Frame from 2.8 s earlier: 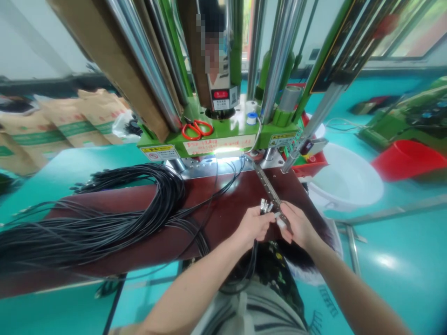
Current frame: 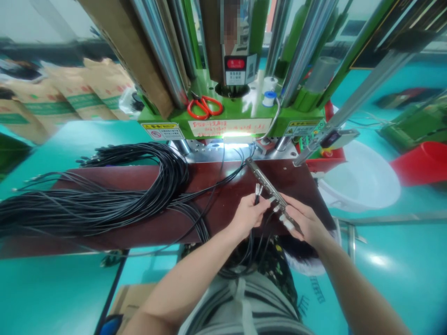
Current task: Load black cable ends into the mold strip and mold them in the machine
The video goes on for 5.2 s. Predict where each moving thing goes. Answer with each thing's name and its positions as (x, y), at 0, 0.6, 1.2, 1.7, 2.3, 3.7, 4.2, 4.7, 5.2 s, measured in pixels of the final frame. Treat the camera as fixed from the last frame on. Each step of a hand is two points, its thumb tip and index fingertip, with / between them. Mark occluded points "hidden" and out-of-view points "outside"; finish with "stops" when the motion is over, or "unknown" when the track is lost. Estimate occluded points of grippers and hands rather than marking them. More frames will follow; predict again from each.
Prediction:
metal mold strip: (271, 191) (271, 191) (269, 192) (266, 193) (266, 192) (259, 201) (271, 197) (263, 171) (261, 166)
small bunch of black cables: (253, 247) (251, 249) (251, 250) (250, 253) (250, 251) (244, 254) (253, 247) (258, 216) (254, 204)
left hand: (275, 198)/(263, 206) (255, 186)/(253, 197) (268, 196)/(257, 202) (253, 188)/(251, 196) (259, 193)/(253, 204) (248, 189)/(237, 207) (240, 191)/(244, 194) (213, 191)/(217, 198) (216, 160)/(216, 165)
right hand: (285, 206)/(276, 194) (286, 205)/(277, 193) (285, 206)/(275, 195) (283, 209)/(274, 197) (284, 208)/(275, 197) (278, 214)/(269, 203) (291, 212)/(284, 202) (280, 176)/(275, 176) (278, 160)/(275, 161)

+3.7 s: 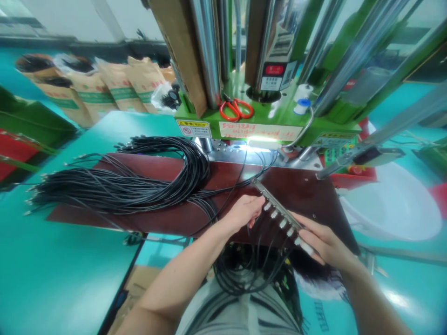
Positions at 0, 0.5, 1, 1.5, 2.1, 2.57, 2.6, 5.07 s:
metal mold strip: (281, 210) (293, 209) (285, 180) (283, 175) stops
small bunch of black cables: (258, 262) (267, 256) (274, 225) (271, 212) (272, 207) stops
small bunch of black cables: (239, 184) (239, 184) (239, 184) (239, 184) (239, 184) (239, 184) (239, 184) (278, 147)
left hand: (269, 196)/(255, 212) (261, 197)/(263, 201) (235, 193)/(237, 200) (237, 162)/(236, 167) (235, 161)/(235, 167) (236, 162)/(236, 167) (236, 162)/(236, 167) (257, 143)/(256, 144)
right hand: (298, 228)/(286, 213) (312, 228)/(303, 215) (301, 188)/(295, 186) (300, 170)/(296, 171) (299, 171)/(294, 173) (299, 163)/(294, 165) (299, 160)/(292, 162) (279, 129)/(281, 127)

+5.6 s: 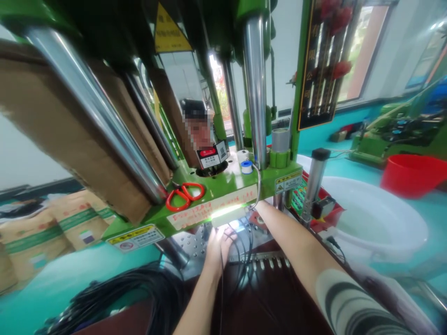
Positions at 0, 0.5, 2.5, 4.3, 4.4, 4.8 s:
metal mold strip: (264, 257) (264, 257) (257, 259) hidden hidden (231, 225)
small bunch of black cables: (272, 302) (272, 302) (278, 320) (240, 259) (243, 255) (245, 256)
small bunch of black cables: (244, 261) (250, 277) hidden hidden hidden hidden
left hand: (225, 224)/(224, 220) (249, 235)/(258, 240) outside/(259, 323) (233, 225)/(234, 226) (227, 223)/(227, 222) (217, 229)/(215, 221)

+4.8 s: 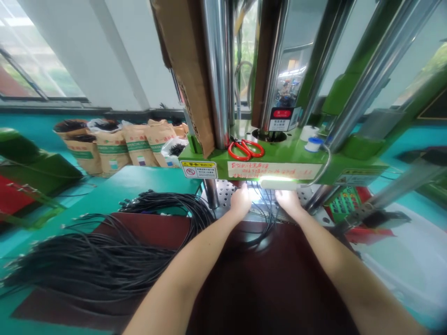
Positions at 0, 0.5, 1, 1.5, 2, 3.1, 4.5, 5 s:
left hand: (249, 194)/(248, 188) (256, 189)/(253, 185) (255, 189)/(255, 187) (261, 190)/(262, 192) (262, 188)/(262, 187) (259, 193)/(256, 180) outside/(170, 328) (191, 318)/(184, 298)
right hand: (277, 190)/(277, 192) (271, 188)/(271, 187) (272, 188)/(271, 187) (264, 187)/(264, 189) (267, 185)/(264, 185) (269, 192)/(269, 190) unknown

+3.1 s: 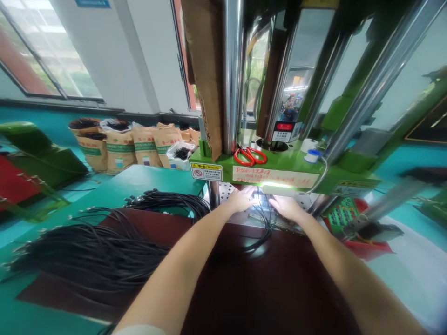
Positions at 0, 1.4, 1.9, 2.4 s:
left hand: (259, 198)/(257, 186) outside/(163, 327) (185, 317)/(179, 298) (184, 314)/(178, 300)

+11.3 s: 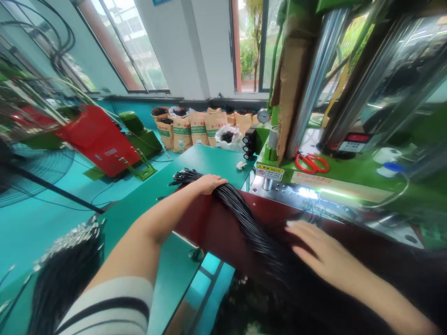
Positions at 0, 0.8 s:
large bundle of black cables: (255, 233) (227, 229)
left hand: (214, 189)/(226, 184) (182, 197)/(185, 196)
right hand: (288, 242)/(278, 225) (289, 236)/(285, 243)

